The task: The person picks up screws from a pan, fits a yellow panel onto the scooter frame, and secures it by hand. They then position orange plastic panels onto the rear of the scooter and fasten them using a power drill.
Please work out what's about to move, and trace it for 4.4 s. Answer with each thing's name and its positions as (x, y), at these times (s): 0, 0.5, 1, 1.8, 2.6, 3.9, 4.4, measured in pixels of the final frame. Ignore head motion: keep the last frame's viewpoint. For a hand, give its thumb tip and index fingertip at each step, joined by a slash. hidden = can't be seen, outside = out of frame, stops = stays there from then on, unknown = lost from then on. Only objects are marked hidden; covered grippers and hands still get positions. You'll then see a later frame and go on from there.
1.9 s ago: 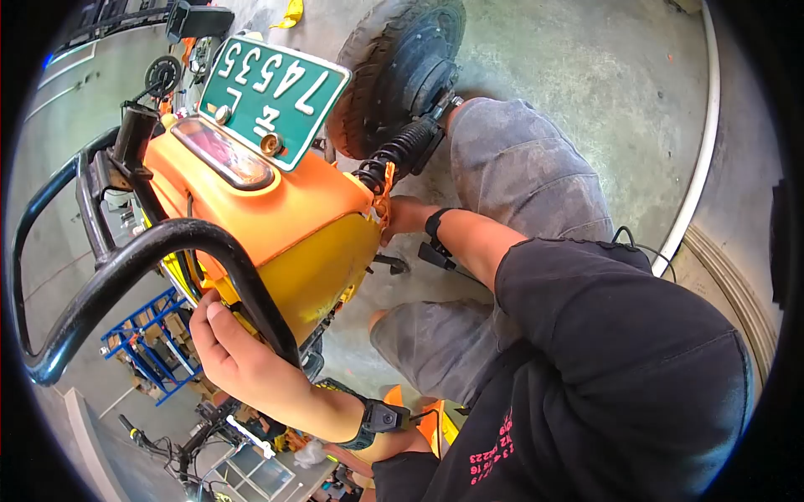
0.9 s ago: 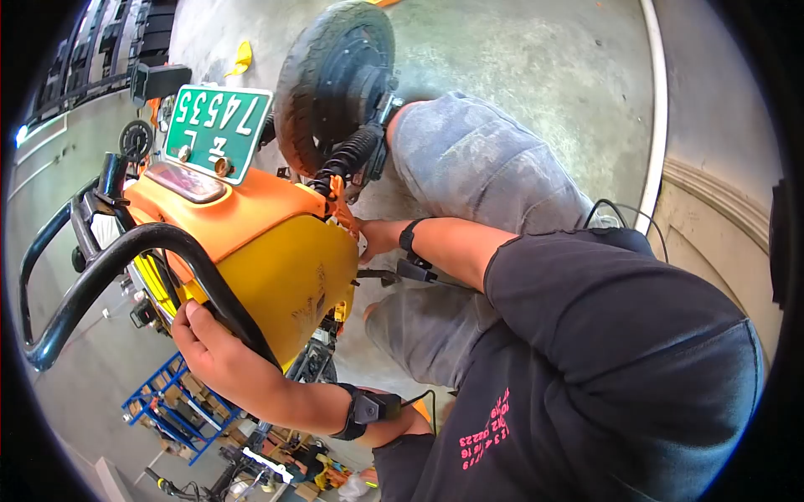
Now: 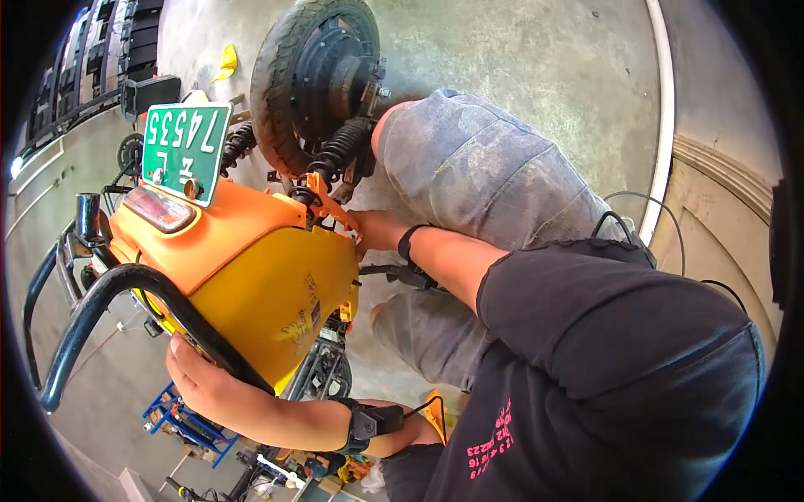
narrow orange plastic trim strip: (334, 210) (332, 222) (341, 217) hidden (353, 222) (351, 228) (344, 214)
left hand: (171, 341)/(186, 330) (165, 341)/(180, 331) (351, 362)/(340, 353) (349, 268)/(355, 256) (353, 265)/(360, 266) (355, 266)/(356, 239) (362, 276)/(349, 240)
right hand: (359, 257)/(344, 228) (362, 258)/(347, 231) (359, 261)/(342, 228) (357, 250)/(345, 231) (352, 241)/(345, 234) (364, 257)/(347, 244) (351, 259)/(344, 250)

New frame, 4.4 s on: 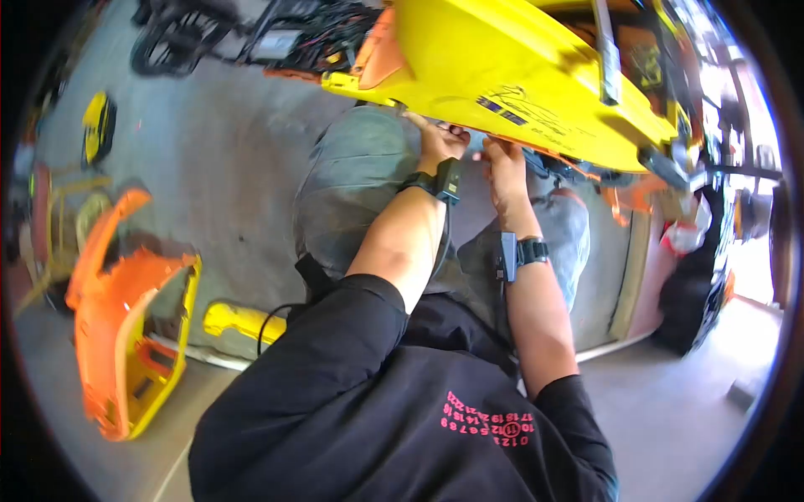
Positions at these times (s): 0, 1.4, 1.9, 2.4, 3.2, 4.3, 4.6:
narrow orange plastic trim strip: (521, 144) (521, 102) (522, 104) (517, 113) (518, 129) stops
left hand: (399, 115)/(449, 114) (428, 114)/(444, 126) (431, 113)/(444, 121) (441, 101)/(451, 105) (440, 100)/(457, 102) (462, 99)/(478, 99) (454, 98)/(471, 99)
right hand: (488, 140)/(489, 131) (527, 156)/(525, 141) (524, 152)/(523, 144) (525, 156)/(527, 146) (580, 170)/(575, 158) (547, 157)/(557, 163) (553, 155)/(558, 159)

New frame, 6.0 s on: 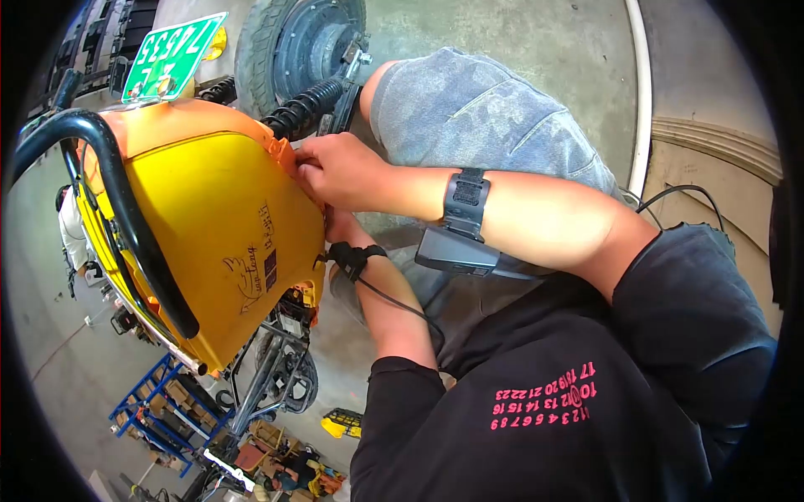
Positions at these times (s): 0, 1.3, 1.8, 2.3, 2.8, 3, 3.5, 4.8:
narrow orange plastic trim strip: (294, 168) (304, 168) (297, 173) (283, 172) (283, 175) (295, 172) (314, 146) hidden
left hand: (297, 206)/(297, 184) (318, 197)/(313, 197) (318, 200)/(318, 199) (317, 218)/(319, 217) (311, 218)/(315, 216) (306, 215)/(309, 212) (307, 221)/(310, 221) (302, 228)/(300, 224)
right hand: (306, 170)/(293, 158) (308, 167)/(299, 158) (308, 166)/(303, 158) (307, 170)/(301, 168) (305, 167)/(299, 166) (300, 168)/(297, 167) (296, 162)/(303, 168) (280, 147)/(284, 143)

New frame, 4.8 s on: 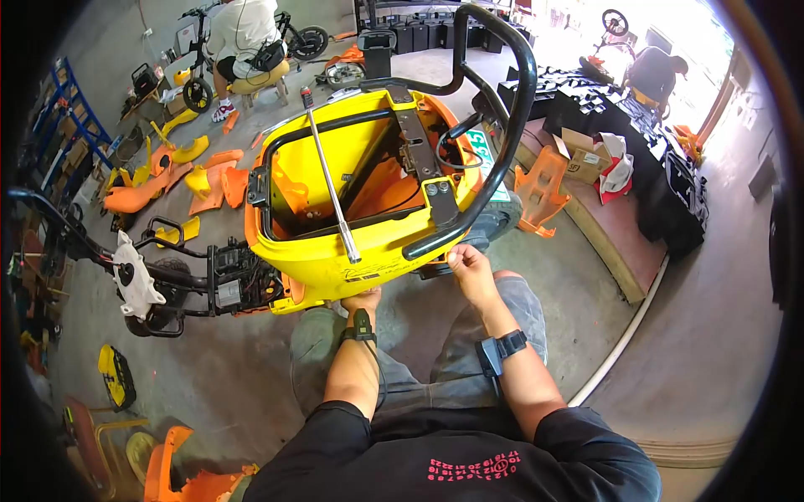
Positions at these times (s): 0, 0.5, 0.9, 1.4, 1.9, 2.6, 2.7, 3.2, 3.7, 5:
narrow orange plastic trim strip: hidden hidden hidden (419, 258) (411, 260) (401, 262) (402, 262) (398, 269) (404, 261) hidden
left hand: (340, 276)/(349, 275) (341, 275)/(351, 276) (342, 275)/(353, 275) (348, 271)/(355, 267) (350, 271)/(357, 267) (349, 269)/(356, 264) (349, 269)/(356, 264) (348, 266)/(355, 262) (350, 267)/(357, 263) (349, 274)/(366, 265)
right hand: (448, 255)/(447, 255) (446, 255)/(447, 252) (447, 254)/(446, 250) (446, 253)/(444, 244) (445, 258)/(443, 244) (442, 255)/(446, 242) (443, 256)/(446, 243) (444, 261)/(445, 256) (448, 264)/(450, 255) (377, 291)/(377, 286)

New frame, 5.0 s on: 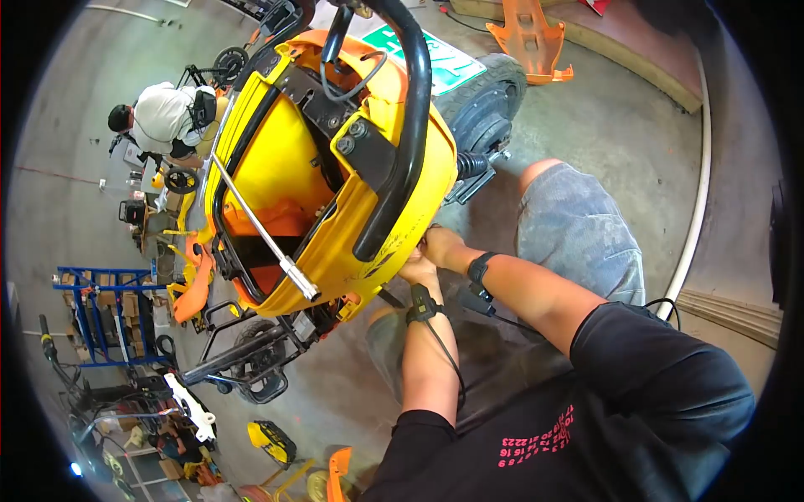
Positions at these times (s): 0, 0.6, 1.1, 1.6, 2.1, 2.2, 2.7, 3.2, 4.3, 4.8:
narrow orange plastic trim strip: hidden hidden (427, 198) (395, 227) (363, 214) (352, 206) (361, 213) (406, 228) (433, 209) hidden
left hand: (388, 244)/(398, 225) (389, 242)/(399, 223) (383, 242)/(384, 226) (386, 241)/(386, 230) (403, 253)/(405, 242) (405, 252)/(406, 241) (399, 247)/(400, 237) (391, 239)/(388, 229) (384, 240)/(383, 228) (380, 244)/(380, 228)
right hand: (423, 245)/(422, 239) (425, 243)/(424, 241) (452, 217)/(457, 223) (478, 180)/(472, 178) (484, 172)/(478, 173) (479, 172)/(475, 169) (468, 176)/(462, 173) (463, 172)/(458, 176) (450, 163)/(466, 181) (459, 168)/(459, 166)

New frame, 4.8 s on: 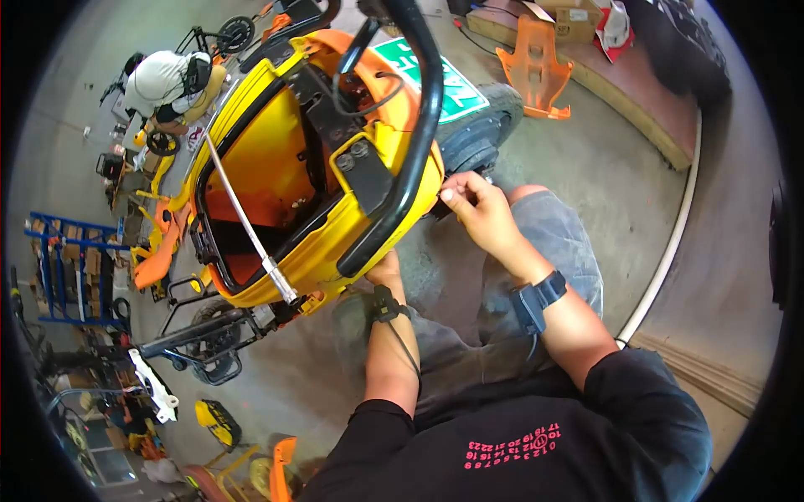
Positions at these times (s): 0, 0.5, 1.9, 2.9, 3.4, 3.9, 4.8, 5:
left hand: (352, 246)/(355, 230) (348, 253)/(351, 228) (351, 256)/(351, 232) (200, 314)/(204, 311) (231, 252)/(252, 277) (228, 244)/(253, 279) (234, 229)/(261, 250) (244, 219)/(259, 244)
right hand: (445, 193)/(445, 190) (440, 195)/(440, 202) (475, 200)/(470, 189) (276, 174)/(251, 165) (283, 217)/(311, 205) (277, 220)/(300, 210) (304, 189)/(309, 176) (300, 170)/(306, 159)

